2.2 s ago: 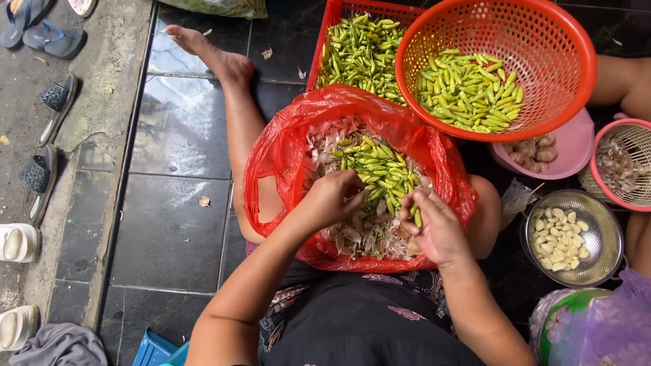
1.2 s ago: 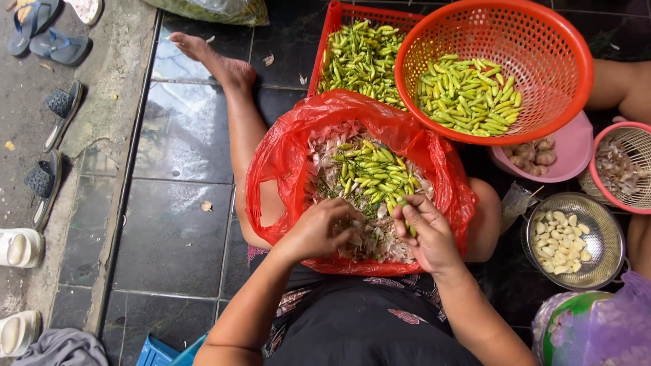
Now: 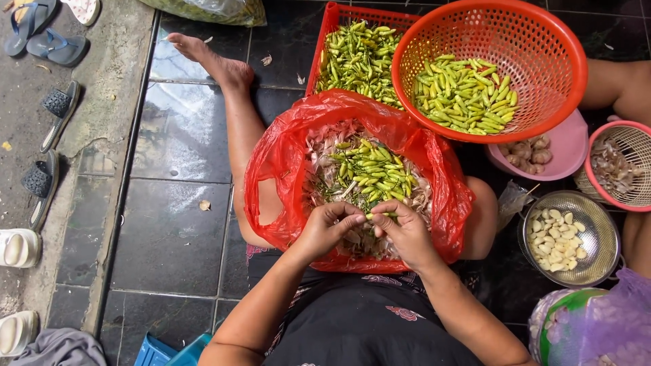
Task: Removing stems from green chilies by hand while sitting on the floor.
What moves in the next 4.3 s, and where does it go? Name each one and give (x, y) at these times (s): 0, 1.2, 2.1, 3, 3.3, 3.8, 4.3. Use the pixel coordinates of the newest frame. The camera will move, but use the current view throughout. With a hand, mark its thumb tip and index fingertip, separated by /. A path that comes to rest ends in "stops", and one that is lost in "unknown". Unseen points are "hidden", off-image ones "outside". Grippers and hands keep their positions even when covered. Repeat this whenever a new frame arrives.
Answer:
handful of green chilies: (382, 216) (391, 226) (368, 219) (371, 221) (377, 220) (394, 224) (393, 222)
left hand: (366, 219)/(366, 221) (343, 163)/(337, 165) (354, 206)/(354, 211) (352, 208)/(354, 210) (353, 210)/(354, 210) (340, 177)/(334, 175) (325, 167)/(320, 169)
right hand: (373, 213)/(370, 210) (387, 228)/(381, 209) (365, 217)/(362, 209) (357, 225)/(360, 217) (363, 227)/(363, 221) (392, 214)/(382, 203) (389, 215)/(381, 205)

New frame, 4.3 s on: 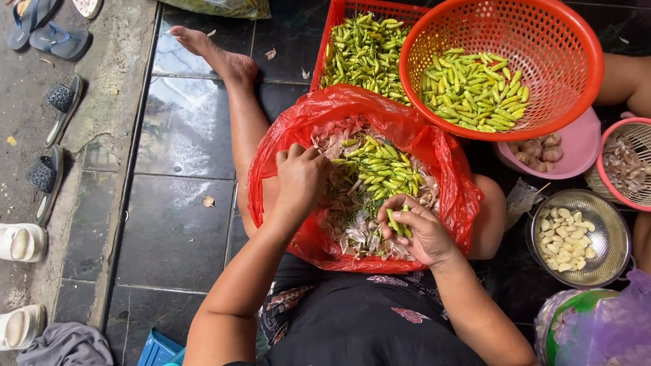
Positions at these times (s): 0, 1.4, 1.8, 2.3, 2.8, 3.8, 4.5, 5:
left hand: (331, 165)/(325, 167) (338, 168)/(335, 163) (338, 174)/(336, 173) (339, 172)/(336, 169) (347, 183)/(340, 178) (344, 196)/(341, 193) (364, 219)/(363, 215) (368, 224)/(366, 223)
right hand: (395, 215)/(387, 205) (397, 194)/(389, 204) (392, 199)/(385, 205) (390, 200)/(384, 205) (382, 207)/(378, 200) (403, 206)/(392, 207) (376, 214)/(373, 208) (384, 207)/(377, 208)

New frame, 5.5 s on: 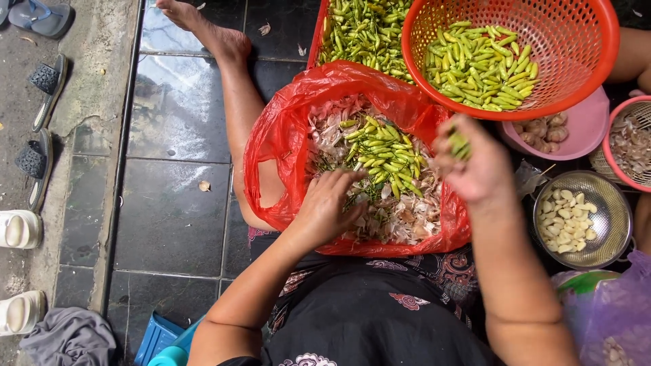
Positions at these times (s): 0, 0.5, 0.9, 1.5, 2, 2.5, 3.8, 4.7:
handful of green chilies: hidden hidden hidden hidden hidden hidden (377, 185) (371, 214)
left hand: (364, 206)/(364, 176) (516, 338)/(525, 290) (587, 300)/(550, 261) (608, 285)/(590, 296) (362, 156)/(368, 104) (354, 176)/(357, 163) (362, 172)/(365, 181) (364, 199)/(366, 200)
right hand: (459, 118)/(450, 128) (544, 65)/(545, 47) (532, 115)/(552, 84) (427, 143)/(410, 136) (381, 168)/(380, 147) (412, 162)/(406, 155) (392, 183)/(379, 179) (378, 204)/(375, 200)

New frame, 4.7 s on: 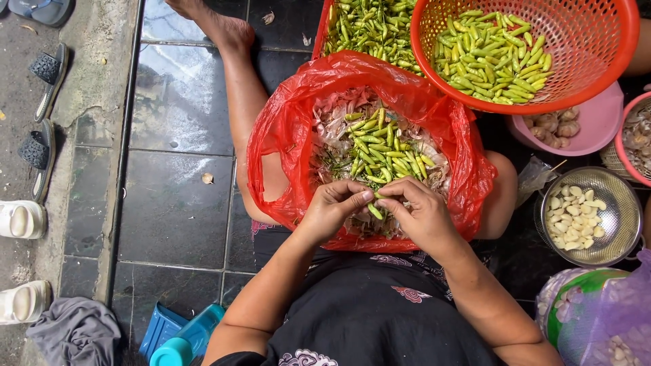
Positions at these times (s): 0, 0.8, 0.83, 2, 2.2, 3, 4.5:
handful of green chilies: (375, 208) (379, 202) (379, 202) (389, 195) (391, 194) (402, 203) (412, 188)
left hand: (369, 194)/(370, 194) (365, 192)/(366, 191) (364, 192)/(365, 192) (358, 164)/(351, 158) (373, 186)/(365, 183) (363, 187)/(363, 194) (370, 190)/(368, 186)
right hand: (383, 199)/(380, 195) (369, 212)/(373, 201) (371, 212)/(373, 201) (396, 192)/(391, 186) (379, 195)/(378, 179) (395, 185)/(388, 183) (397, 181)/(394, 179)

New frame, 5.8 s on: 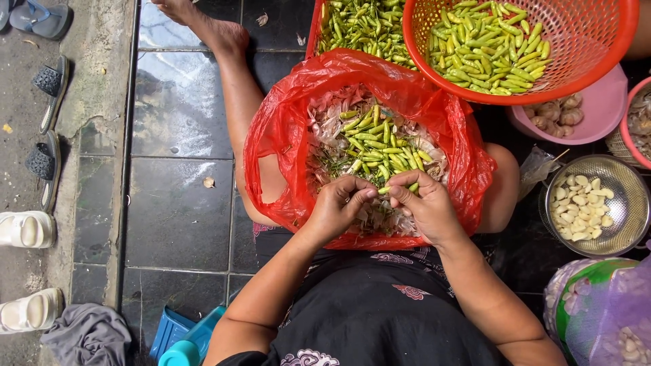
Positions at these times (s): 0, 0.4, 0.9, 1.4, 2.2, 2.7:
handful of green chilies: (403, 189) (423, 185) (426, 188) (401, 195) (404, 197) (416, 195)
left hand: (375, 193)/(374, 195) (377, 192)/(374, 194) (380, 182)/(371, 183) (375, 197)/(375, 201) (380, 217)/(371, 214) (347, 154)/(343, 158)
right hand: (391, 186)/(390, 183) (423, 170)/(419, 169) (425, 168)/(420, 165) (393, 184)/(391, 186) (405, 175)/(398, 187) (415, 178)/(407, 176)

